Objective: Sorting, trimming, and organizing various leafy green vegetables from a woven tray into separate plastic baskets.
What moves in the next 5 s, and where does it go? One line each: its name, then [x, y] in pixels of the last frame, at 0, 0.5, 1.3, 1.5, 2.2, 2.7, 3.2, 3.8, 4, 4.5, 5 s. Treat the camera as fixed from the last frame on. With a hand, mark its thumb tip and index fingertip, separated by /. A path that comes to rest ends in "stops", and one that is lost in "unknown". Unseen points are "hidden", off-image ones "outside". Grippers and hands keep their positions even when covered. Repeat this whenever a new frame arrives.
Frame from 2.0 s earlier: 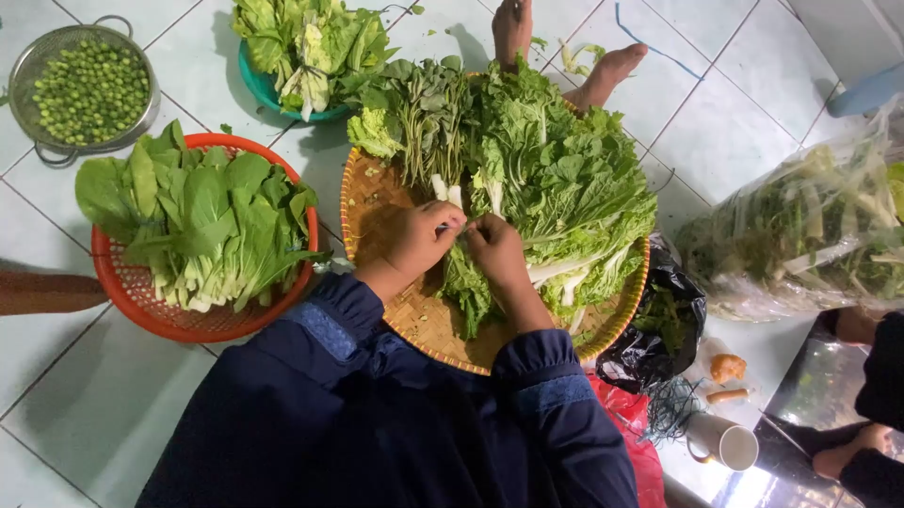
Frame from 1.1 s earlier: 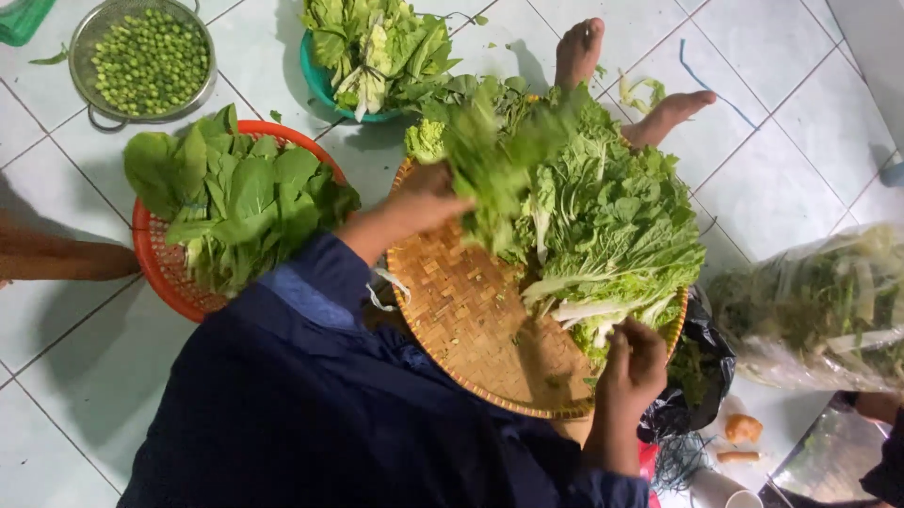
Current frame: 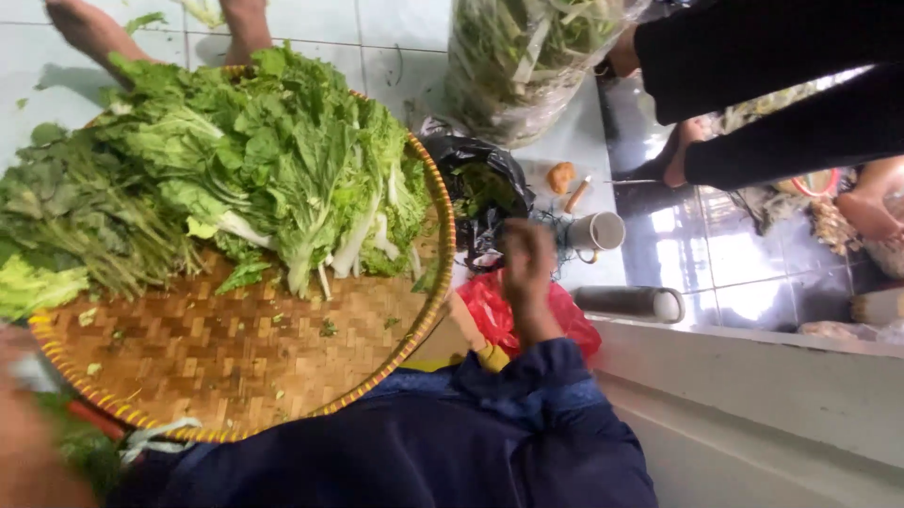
bunch of long green leaves with thin stalks: hidden hidden [303, 199] [266, 230] [287, 228] [300, 223] [312, 236] [282, 249] [271, 256] [327, 270] [324, 273]
left hand: [17, 397]/[50, 371] [274, 352]/[267, 341] [292, 234]/[276, 224] [255, 244]/[227, 250] [318, 255]/[280, 241] [320, 255]/[283, 254] [324, 252]/[320, 261] [310, 268]/[325, 265] [304, 257]/[301, 250] [328, 301]/[344, 290] [344, 317]/[340, 298]
right hand: [509, 236]/[504, 225] [390, 245]/[390, 228] [355, 233]/[386, 201] [367, 225]/[381, 210] [326, 247]/[329, 204] [320, 254]/[352, 197] [339, 251]/[351, 209] [295, 308]/[289, 233] [293, 320]/[282, 237] [302, 279]/[330, 280] [344, 305]/[347, 242]

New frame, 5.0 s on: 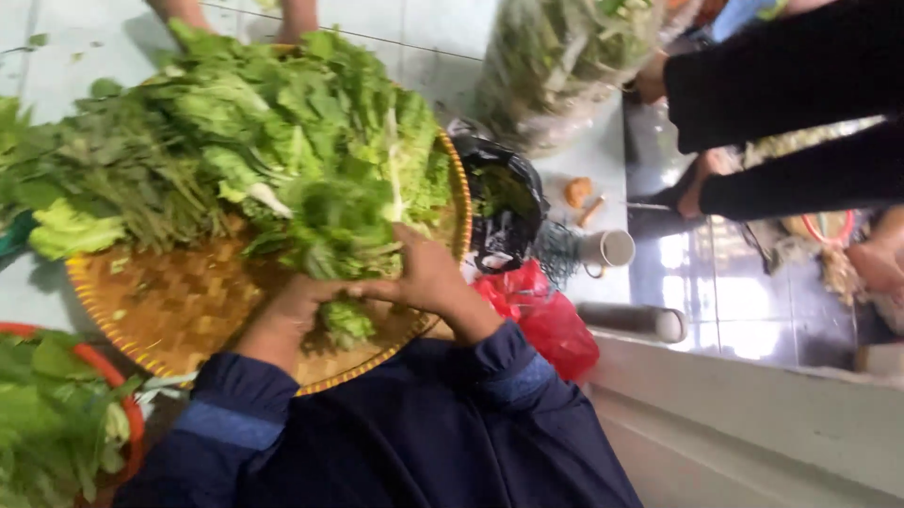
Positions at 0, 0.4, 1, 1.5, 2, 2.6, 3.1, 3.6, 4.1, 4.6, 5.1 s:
bunch of long green leaves with thin stalks: [342, 254] [277, 245] [221, 231] [186, 265] [153, 273] [341, 212] [295, 222] [316, 241] [343, 267] [264, 251] [290, 310]
thin blue-green tie string: hidden hidden hidden [601, 233] [648, 191] [470, 224] [325, 251] [325, 279] [315, 279] [305, 279] hidden
left hand: [353, 301]/[351, 283] [292, 255]/[306, 251] [262, 277]/[274, 244] [223, 303]/[234, 272] [215, 328]/[226, 295] [369, 250]/[338, 231] [290, 252]/[270, 234] [292, 263]/[291, 259] [331, 317]/[308, 316] [271, 260]/[240, 255] [323, 311]/[298, 271]
right hand: [358, 285]/[369, 225] [598, 232]/[601, 227] [573, 242]/[570, 243] [607, 238]/[622, 215] [674, 199]/[682, 183] [372, 233]/[377, 222] [345, 260]/[345, 254] [326, 291]/[332, 291] [332, 245]/[332, 245] [320, 282]/[319, 284] [289, 300]/[288, 285]

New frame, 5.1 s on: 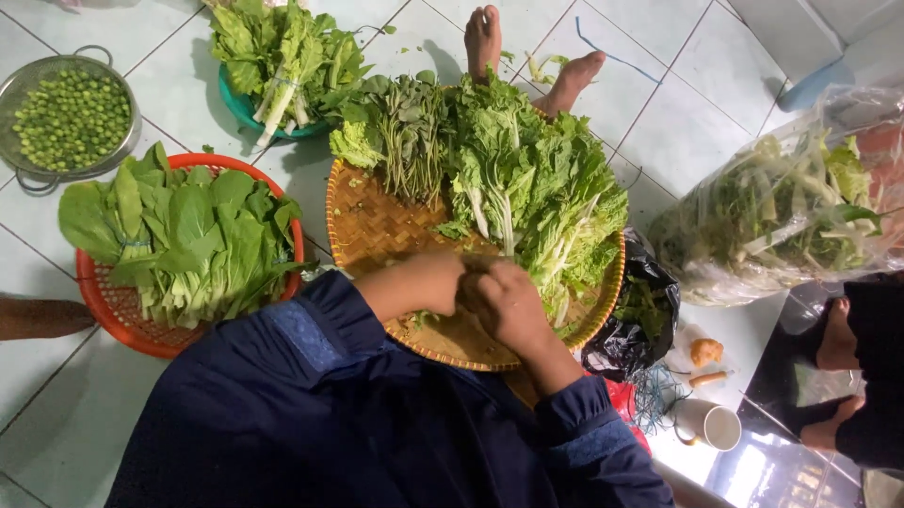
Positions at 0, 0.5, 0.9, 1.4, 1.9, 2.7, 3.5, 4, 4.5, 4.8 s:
left hand: [472, 316]/[466, 272] [462, 264]/[461, 273] [453, 260]/[448, 266] [455, 270]/[456, 276] [457, 275]/[457, 275] [459, 277]/[460, 275] [451, 283]/[449, 282] [457, 281]/[443, 290] [456, 283]/[456, 292] [459, 281]/[457, 285]
right hand: [463, 292]/[472, 281] [450, 310]/[459, 299] [451, 299]/[467, 292] [454, 305]/[460, 297] [466, 284]/[468, 278] [469, 270]/[468, 273] [461, 291]/[464, 287] [471, 290]/[468, 290] [469, 291]/[465, 294] [465, 295]/[465, 298]

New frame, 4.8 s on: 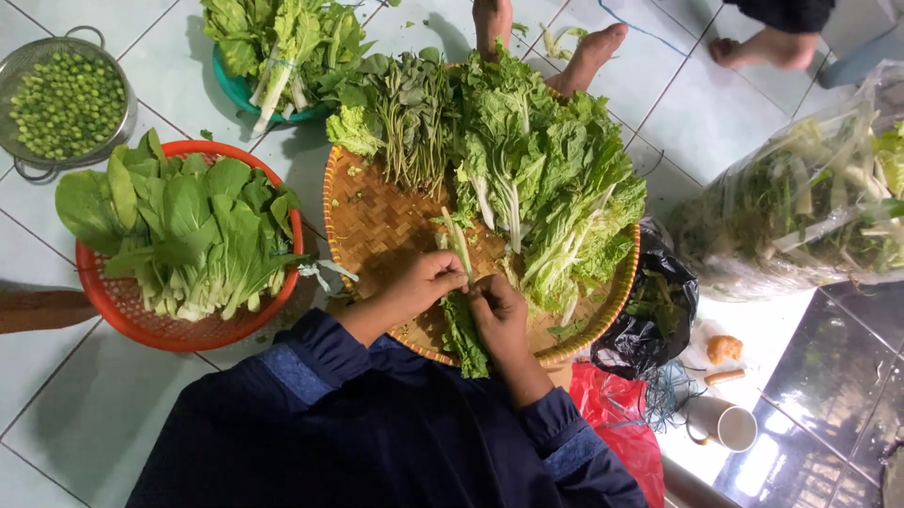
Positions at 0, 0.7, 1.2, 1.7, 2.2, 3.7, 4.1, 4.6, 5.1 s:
bunch of long green leaves with thin stalks: [460, 299] [463, 293] [462, 297] [460, 294] [465, 308] [246, 48] stops
bunch of frilly pale cabbage leaves: hidden hidden hidden hidden hidden [564, 284] [572, 249] [617, 298] [500, 273]
left hand: [465, 280]/[463, 284] [454, 282]/[455, 271] [464, 282]/[455, 281] [468, 288]/[460, 289] [447, 286]/[483, 290] [457, 290]/[461, 267] [467, 309]/[471, 296] [494, 318]/[497, 299] [485, 274]/[474, 278]
right hand: [471, 294]/[471, 297] [474, 291]/[471, 295] [475, 289]/[472, 294] [485, 287]/[481, 288] [506, 275]/[495, 277] [557, 291]/[586, 293] [563, 273]/[585, 269] [610, 304]/[623, 295] [503, 313]/[548, 280]

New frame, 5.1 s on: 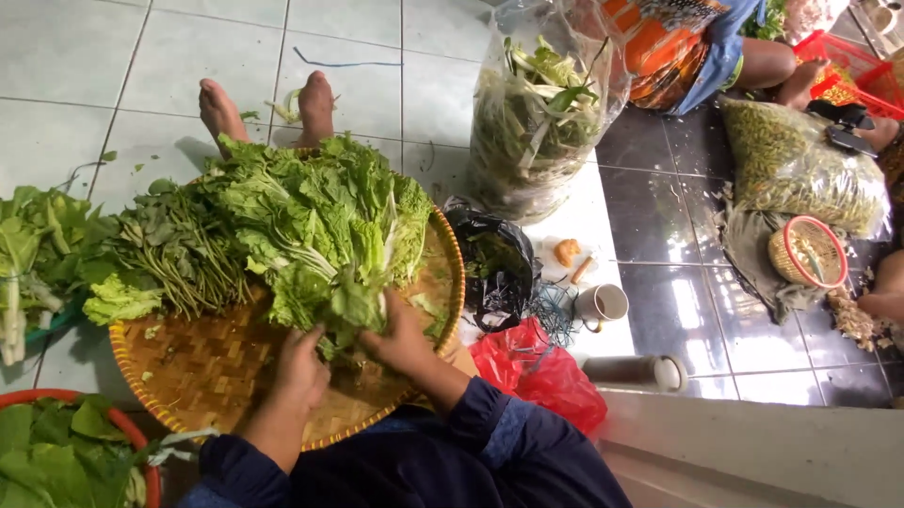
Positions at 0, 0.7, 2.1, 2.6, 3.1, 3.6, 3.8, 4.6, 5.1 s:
bunch of frilly pale cabbage leaves: [336, 308] [311, 315] [275, 321] [296, 330] [270, 330] [292, 326] [286, 325] [323, 321] [339, 310]
left hand: [326, 317]/[321, 326] [317, 323]/[307, 335] [293, 328]/[293, 330] [320, 328]/[309, 315] [275, 346]/[290, 351] [283, 367]/[298, 356] [290, 375]/[299, 352] [325, 344]/[330, 334] [331, 340]/[318, 308]
right hand: [352, 338]/[377, 287] [366, 328]/[362, 307] [406, 269]/[412, 267] [396, 304]/[396, 286] [333, 332]/[328, 313] [328, 337]/[328, 319] [335, 337]/[333, 332] [320, 356]/[351, 346] [337, 337]/[352, 304]

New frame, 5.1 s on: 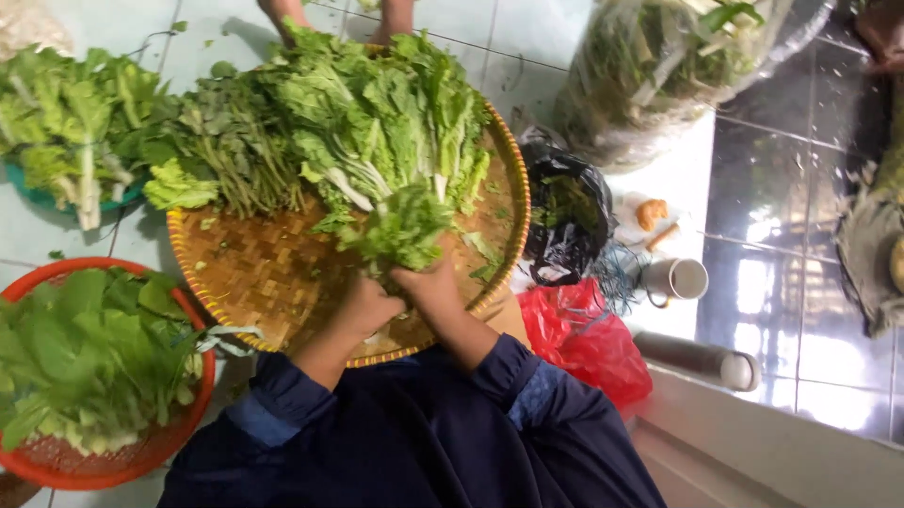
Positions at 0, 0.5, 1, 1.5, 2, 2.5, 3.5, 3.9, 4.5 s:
bunch of frilly pale cabbage leaves: [398, 240] [329, 256] [310, 250] [332, 269] [367, 253] [354, 210] [349, 308] [342, 308] [332, 294]
thin blue-green tie string: hidden hidden [602, 289] [574, 238] [486, 251] [397, 263] hidden hidden [329, 279]
left hand: [388, 270]/[376, 234] [350, 265]/[366, 275] [342, 263]/[358, 248] [353, 298]/[362, 233] [380, 290]/[370, 262] [345, 250]/[334, 241] [343, 251]/[328, 273] [332, 250]/[323, 262] [336, 288]/[331, 285]
right hand: [393, 267]/[411, 236] [558, 235]/[565, 218] [599, 297]/[602, 296] [578, 248]/[577, 240] [403, 281]/[407, 254] [414, 277]/[414, 271] [349, 290]/[355, 279] [335, 295]/[333, 276] [326, 274]/[329, 267]

